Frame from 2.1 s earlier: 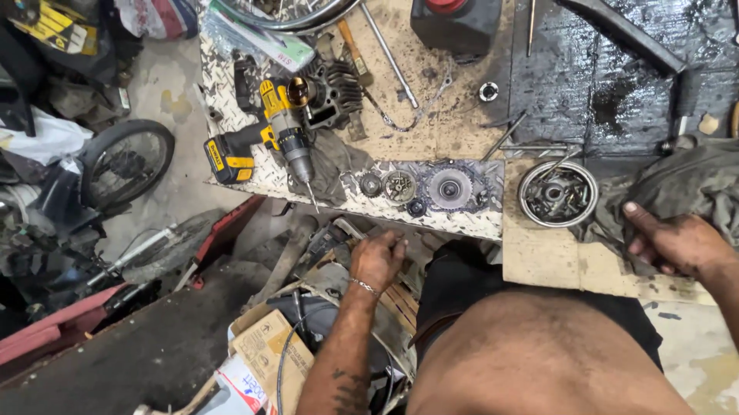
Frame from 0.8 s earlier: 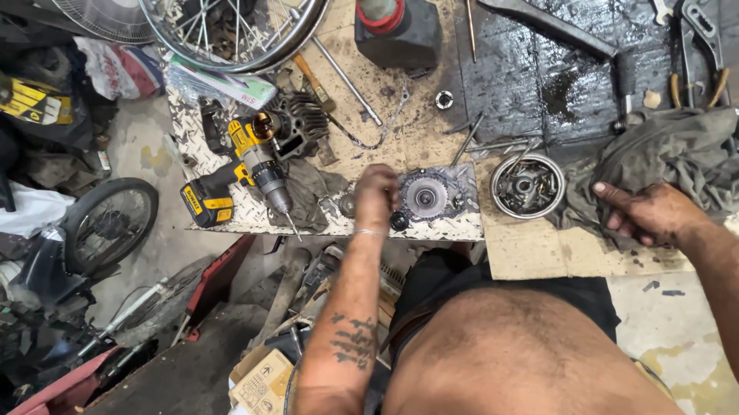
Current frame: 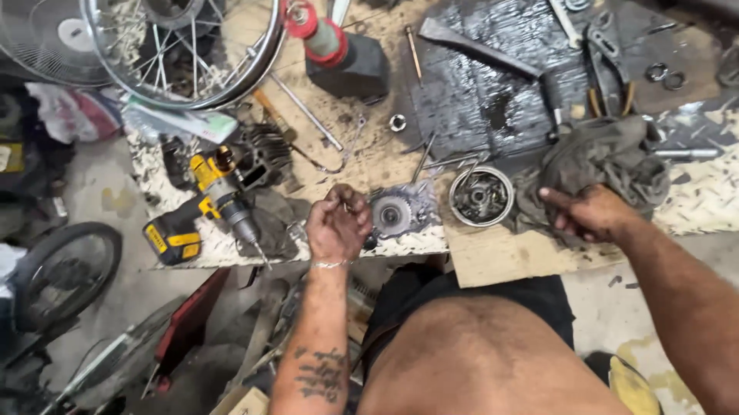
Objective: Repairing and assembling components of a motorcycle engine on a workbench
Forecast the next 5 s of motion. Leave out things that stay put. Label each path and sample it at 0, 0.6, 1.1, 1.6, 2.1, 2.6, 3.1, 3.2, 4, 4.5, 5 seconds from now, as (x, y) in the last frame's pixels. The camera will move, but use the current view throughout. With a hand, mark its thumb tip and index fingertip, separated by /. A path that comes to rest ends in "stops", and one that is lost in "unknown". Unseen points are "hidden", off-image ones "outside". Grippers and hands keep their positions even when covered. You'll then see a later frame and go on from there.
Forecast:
dark metal rod: (424, 158) (432, 147) (413, 129) (410, 130) (398, 142) stops
long silver bolt: (450, 160) (450, 160) (450, 160) (450, 160) (450, 160) (450, 160) (452, 161) (456, 156) (482, 171) (479, 199) (476, 203)
left hand: (335, 200)/(348, 197) (431, 168)/(419, 168) (428, 163)/(424, 155) (410, 158)/(403, 155) (475, 198)/(471, 184) (437, 172)/(436, 174) (438, 174)/(434, 169) (441, 174)/(435, 169) (415, 217)/(413, 210) (447, 208)/(446, 202) (467, 213)/(455, 225)
right hand: (540, 191)/(561, 228) (544, 190)/(565, 229) (544, 195)/(561, 226) (545, 195)/(561, 226) (542, 194)/(559, 224) (543, 195)/(559, 227) (541, 195)/(557, 224) (541, 194)/(556, 223) (500, 183)/(503, 170) (586, 212)/(596, 217) (589, 202)/(597, 211)

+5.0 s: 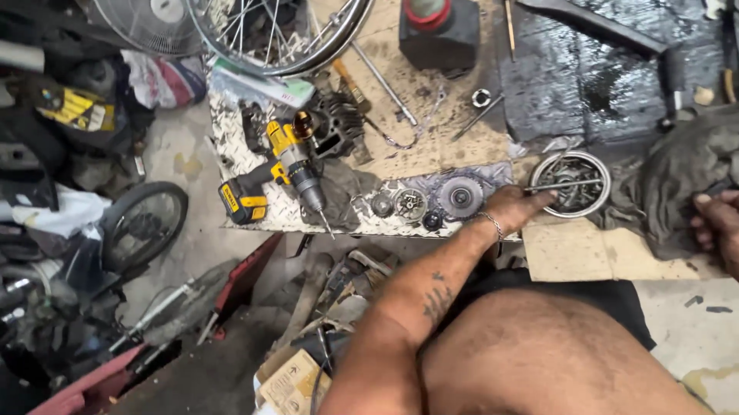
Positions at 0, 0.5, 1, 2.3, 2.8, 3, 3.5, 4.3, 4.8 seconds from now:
round metal cup of bolts: (569, 184) (493, 175) (401, 147) (396, 153) stops
long silver bolt: (565, 184) (488, 174) (399, 146) hidden hidden hidden hidden hidden hidden
left hand: (556, 193)/(534, 207) (472, 186)/(468, 205) (391, 163)/(386, 177) (486, 190)/(456, 175) unknown
right hand: (699, 197)/(707, 208) (680, 185)/(689, 193) (693, 190)/(705, 207) (690, 292)/(680, 288) outside outside unknown

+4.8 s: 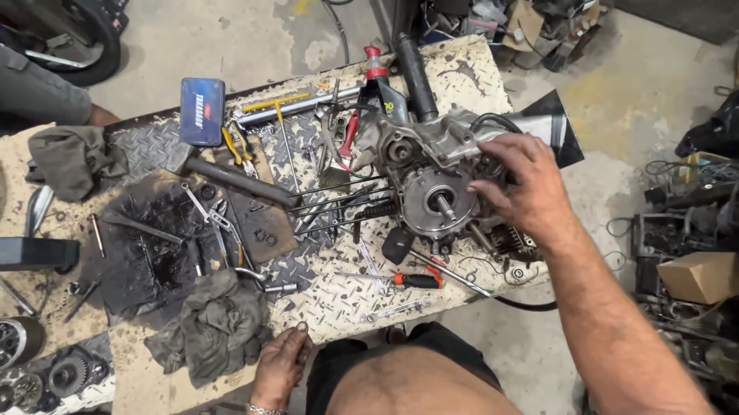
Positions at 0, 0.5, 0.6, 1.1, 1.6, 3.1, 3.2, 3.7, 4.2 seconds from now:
left hand: (302, 328)/(305, 346) (321, 347)/(324, 334) (322, 335)/(326, 353) (334, 308)/(351, 300) (377, 295)/(397, 290) (352, 331)/(354, 321) (354, 330)/(356, 321) (361, 333)/(362, 325) (349, 325)/(353, 326)
right hand: (472, 192)/(477, 142) (443, 173)/(463, 127) (429, 174)/(456, 149) (411, 220)/(418, 205) (397, 312)/(390, 294) (407, 202)/(408, 190) (405, 202)/(407, 188) (398, 200)/(405, 195) (401, 198)/(409, 199)

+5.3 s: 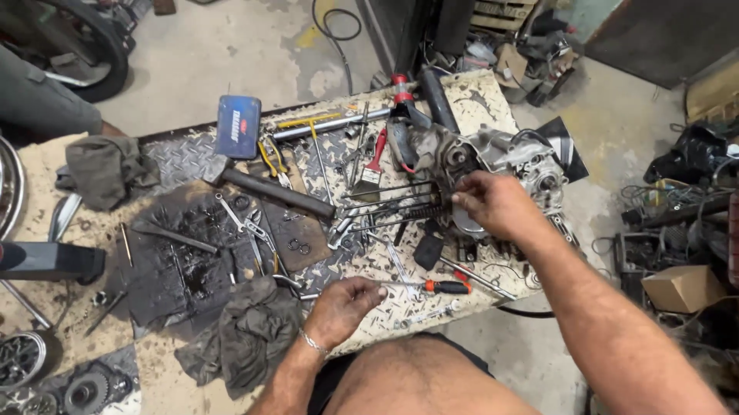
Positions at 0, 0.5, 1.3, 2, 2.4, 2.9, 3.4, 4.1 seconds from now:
left hand: (383, 294)/(384, 293) (353, 298)/(350, 303) (316, 356)/(320, 358) (414, 300)/(419, 288) (410, 283)/(412, 261) (360, 317)/(363, 309) (354, 310)/(357, 306) (353, 304)/(356, 306)
right hand: (457, 203)/(460, 195) (455, 272)/(453, 270) (411, 281)/(397, 274) (417, 321)/(412, 310) (438, 281)/(433, 267) (459, 203)/(460, 190) (457, 200)/(463, 196) (453, 199)/(460, 203)

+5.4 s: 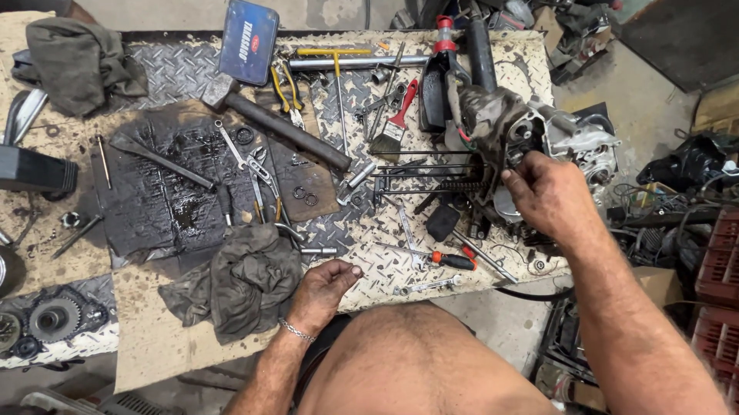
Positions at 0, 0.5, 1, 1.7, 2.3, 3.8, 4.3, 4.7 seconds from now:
left hand: (358, 270)/(360, 272) (361, 265)/(363, 266) (372, 263)/(374, 266) (411, 169)/(391, 142) (419, 146)/(397, 155) stops
right hand: (508, 178)/(517, 183) (510, 179)/(520, 181) (513, 182)/(518, 178) (508, 168)/(514, 185) (534, 179)/(536, 169) (503, 176)/(513, 176) (502, 188)/(506, 176) (503, 186)/(509, 169)

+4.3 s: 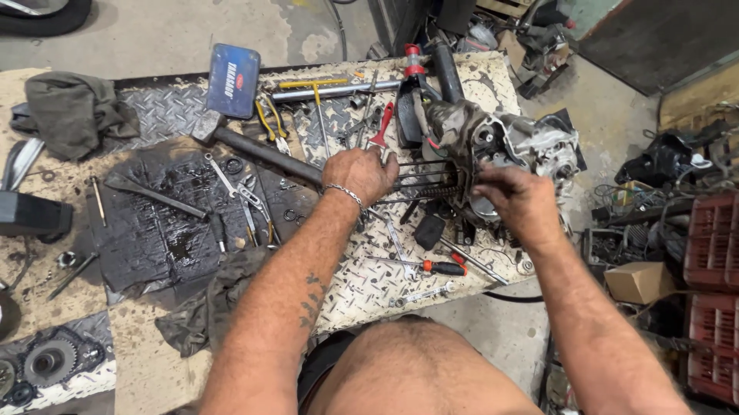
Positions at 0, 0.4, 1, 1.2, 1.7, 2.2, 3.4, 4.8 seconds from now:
orange and black screwdriver: (428, 266) (428, 266) (428, 266) (428, 266) (428, 266) (428, 266) (428, 266) (463, 274)
left hand: (394, 157)/(375, 163) (396, 157)/(376, 164) (394, 158)/(375, 165) (392, 161)/(374, 167) (392, 165)/(373, 174) (388, 168)/(371, 178) (380, 160)/(365, 174) (355, 295)/(362, 299)
right hand: (474, 189)/(476, 177) (475, 187)/(479, 171) (479, 184)/(479, 173) (481, 188)/(483, 180) (483, 186)/(482, 189) (480, 182)/(480, 192) (484, 193)/(503, 198) (493, 294)/(483, 269)

